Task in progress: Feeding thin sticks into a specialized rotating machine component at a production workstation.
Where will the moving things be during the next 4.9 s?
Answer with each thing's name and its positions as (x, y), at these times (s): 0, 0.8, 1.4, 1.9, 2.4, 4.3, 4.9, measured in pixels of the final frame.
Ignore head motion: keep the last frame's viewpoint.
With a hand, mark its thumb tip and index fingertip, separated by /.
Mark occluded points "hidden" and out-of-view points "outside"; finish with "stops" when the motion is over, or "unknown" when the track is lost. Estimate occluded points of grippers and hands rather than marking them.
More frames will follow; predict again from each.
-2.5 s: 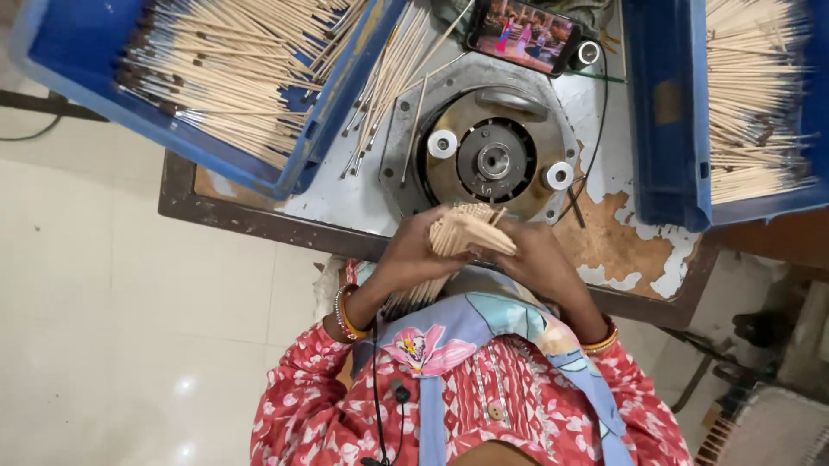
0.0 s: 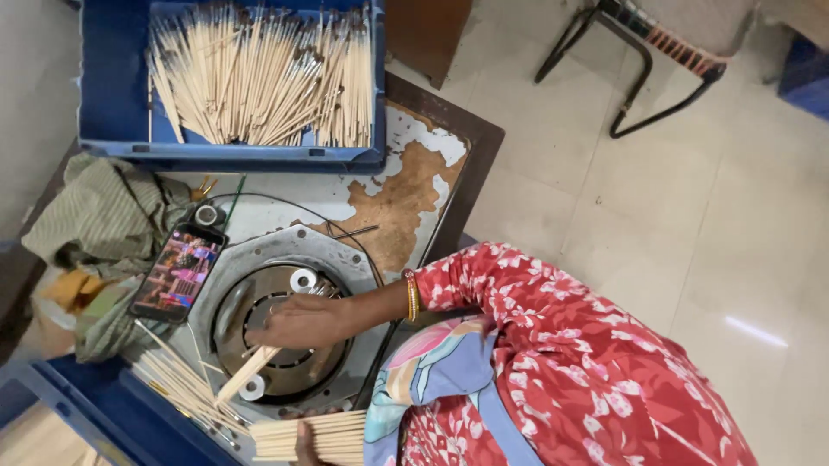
large bundle of thin wooden brushes: (311, 438) (298, 448) hidden hidden (302, 461) (299, 462) (310, 439)
left hand: (303, 428)/(297, 418) (267, 444)/(268, 435) unknown
right hand: (284, 333)/(277, 332) (337, 66)/(334, 66) (380, 324)/(379, 311) (412, 397)/(400, 385) outside unknown

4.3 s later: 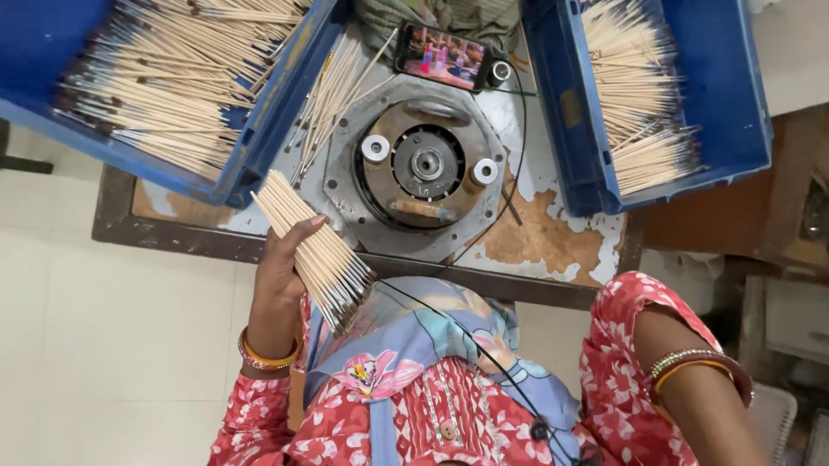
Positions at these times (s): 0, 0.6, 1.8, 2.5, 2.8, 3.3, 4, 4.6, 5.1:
large bundle of thin wooden brushes: (315, 252) (328, 252) (366, 245) (354, 272) (364, 261) (345, 266) (357, 258) (363, 239) (353, 250)
small bunch of thin wooden brushes: hidden hidden (518, 182) (467, 188) (410, 236) (432, 182) (437, 165) (443, 197) (440, 164)
left hand: (319, 223)/(315, 214) (331, 225)/(324, 215) (385, 221)/(378, 219) (367, 254)/(362, 241) (392, 262)/(391, 235) (356, 251)/(350, 234) (370, 225)/(367, 212) (397, 237)/(400, 198) (368, 229)/(364, 216)

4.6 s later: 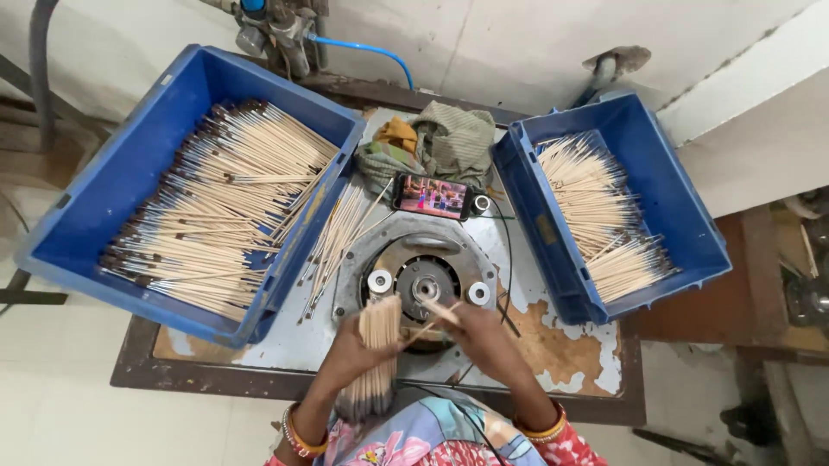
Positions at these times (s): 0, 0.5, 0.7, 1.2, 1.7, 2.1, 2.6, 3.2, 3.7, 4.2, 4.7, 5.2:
large bundle of thin wooden brushes: (373, 356) (363, 368) (375, 361) (372, 354) (367, 371) (365, 371) (365, 365) (376, 361) (368, 374) (377, 359) (370, 362) (380, 359)
small bunch of thin wooden brushes: (442, 313) (437, 285) (409, 328) (446, 277) (459, 302) (427, 295) (482, 310) (423, 321) (433, 293) (451, 310) (434, 287) (433, 277)
left hand: (404, 352)/(405, 316) (376, 347)/(372, 334) (401, 353)/(393, 330) (391, 331)/(386, 316) (381, 347)/(374, 331) (380, 349)/(374, 335) (389, 340)/(377, 319) (400, 352)/(393, 330) (375, 345)/(370, 335) (403, 345)/(394, 316) (381, 344)/(377, 332) (395, 341)/(388, 329)
right hand: (448, 329)/(443, 320) (439, 294)/(437, 284) (422, 326)/(421, 307) (467, 298)/(460, 287) (455, 307)/(450, 295) (441, 302)/(433, 293) (454, 315)/(444, 300) (424, 320)/(424, 314) (445, 298)/(444, 285) (445, 322)/(441, 307) (436, 298)/(433, 287) (454, 301)/(452, 280)

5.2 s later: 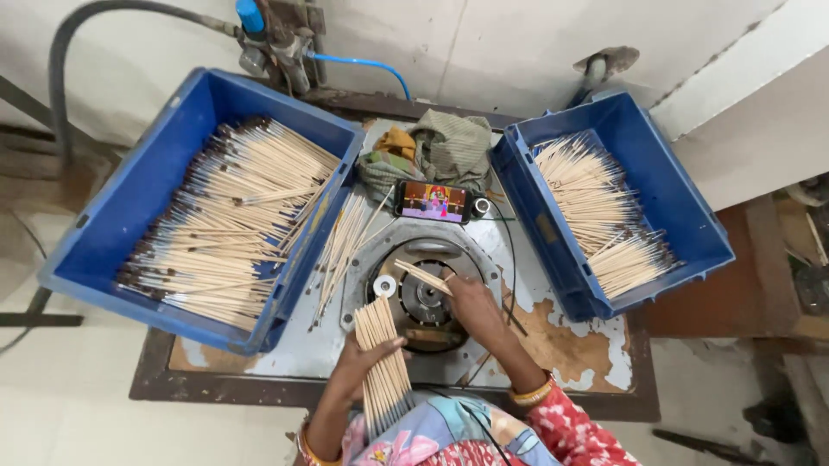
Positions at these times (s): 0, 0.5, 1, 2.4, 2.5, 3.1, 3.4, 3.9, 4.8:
large bundle of thin wooden brushes: (382, 362) (376, 362) (366, 372) (376, 367) (380, 372) (373, 374) (372, 376) (376, 367) (370, 371)
small bunch of thin wooden brushes: (429, 278) (405, 330) (423, 285) (444, 286) (425, 290) (454, 304) (429, 295) (421, 322) (453, 294)
left hand: (396, 344)/(389, 332) (399, 351)/(391, 325) (378, 354)/(375, 343) (397, 353)/(390, 341) (395, 349)/(389, 337) (396, 358)/(393, 334) (378, 344)/(378, 332) (404, 362)/(407, 337) (393, 350)/(382, 337)
right hand: (452, 299)/(447, 279) (421, 332)/(417, 322) (444, 295)/(438, 286) (456, 302)/(451, 291) (449, 306)/(441, 291) (440, 321)/(440, 308) (450, 304)/(442, 282) (428, 339)/(429, 325) (441, 316)/(442, 303)

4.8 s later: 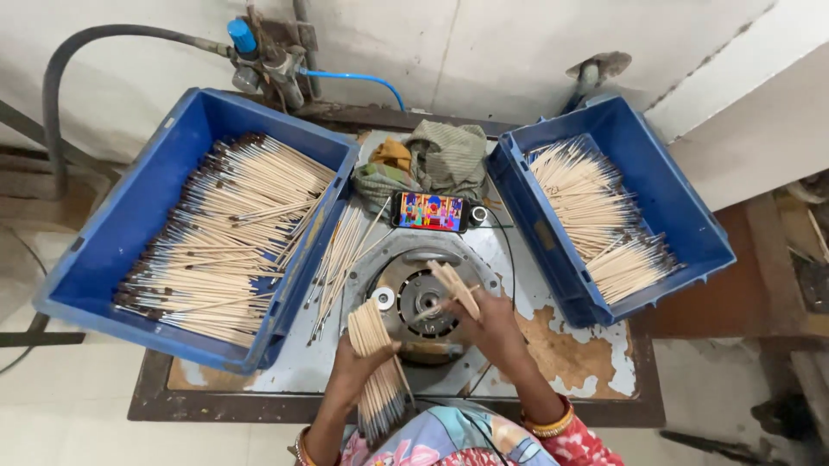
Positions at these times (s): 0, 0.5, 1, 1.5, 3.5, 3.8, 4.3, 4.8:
large bundle of thin wooden brushes: (376, 368) (382, 365) (375, 386) (389, 375) (326, 385) (371, 381) (385, 369) (379, 378)
small bunch of thin wooden brushes: (457, 290) (428, 288) (429, 300) (415, 346) (441, 315) (436, 303) (446, 295) (441, 321)
left hand: (398, 347)/(387, 333) (397, 351)/(390, 332) (386, 360)/(381, 345) (409, 369)/(405, 344) (328, 379)/(334, 370) (391, 371)/(381, 348) (403, 357)/(398, 348) (400, 366)/(392, 344)
right hand: (445, 313)/(446, 300) (434, 303)/(429, 288) (448, 306)/(444, 292) (428, 355)/(428, 342) (457, 319)/(451, 301) (462, 314)/(451, 292) (465, 304)/(462, 290) (431, 331)/(430, 315)

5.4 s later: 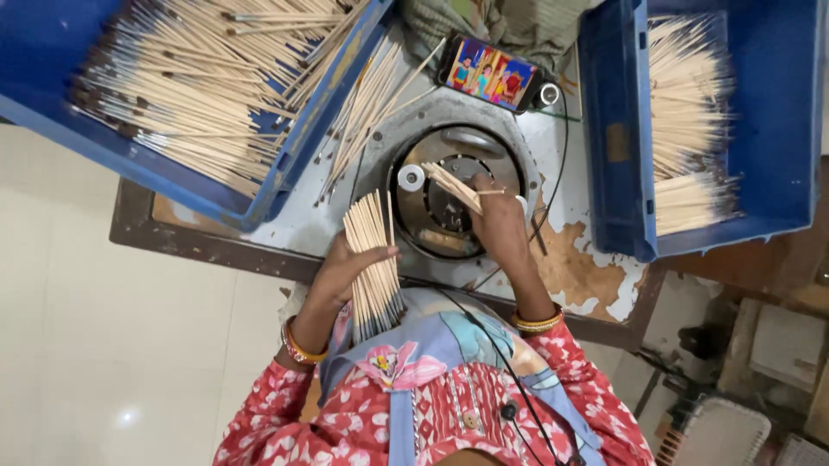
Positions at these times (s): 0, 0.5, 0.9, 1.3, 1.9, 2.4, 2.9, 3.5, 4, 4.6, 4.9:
large bundle of thin wooden brushes: (373, 267) (384, 260) (378, 274) (387, 265) (385, 263) (381, 260) (381, 265) (398, 268) (377, 267) (391, 263) (385, 264)
small bunch of thin wooden brushes: (457, 189) (515, 203) (463, 199) (498, 219) (460, 194) (487, 185) (468, 183) (441, 240) (464, 188) (472, 190) (459, 193)
left hand: (389, 251)/(384, 231) (415, 250)/(409, 232) (391, 255)/(389, 237) (416, 255)/(409, 231) (398, 245)/(394, 235) (399, 254)/(394, 232) (398, 240)/(397, 234) (422, 270)/(425, 242) (392, 253)/(391, 237) (407, 241)/(403, 231) (405, 259)/(397, 240)
right hand: (473, 203)/(475, 191) (483, 217)/(488, 203) (476, 207)/(473, 188) (478, 228)/(483, 211) (476, 205)/(475, 187) (487, 197)/(481, 180) (488, 198)/(487, 175) (445, 253)/(446, 229) (476, 199)/(479, 183) (490, 203)/(489, 174) (477, 208)/(478, 186)

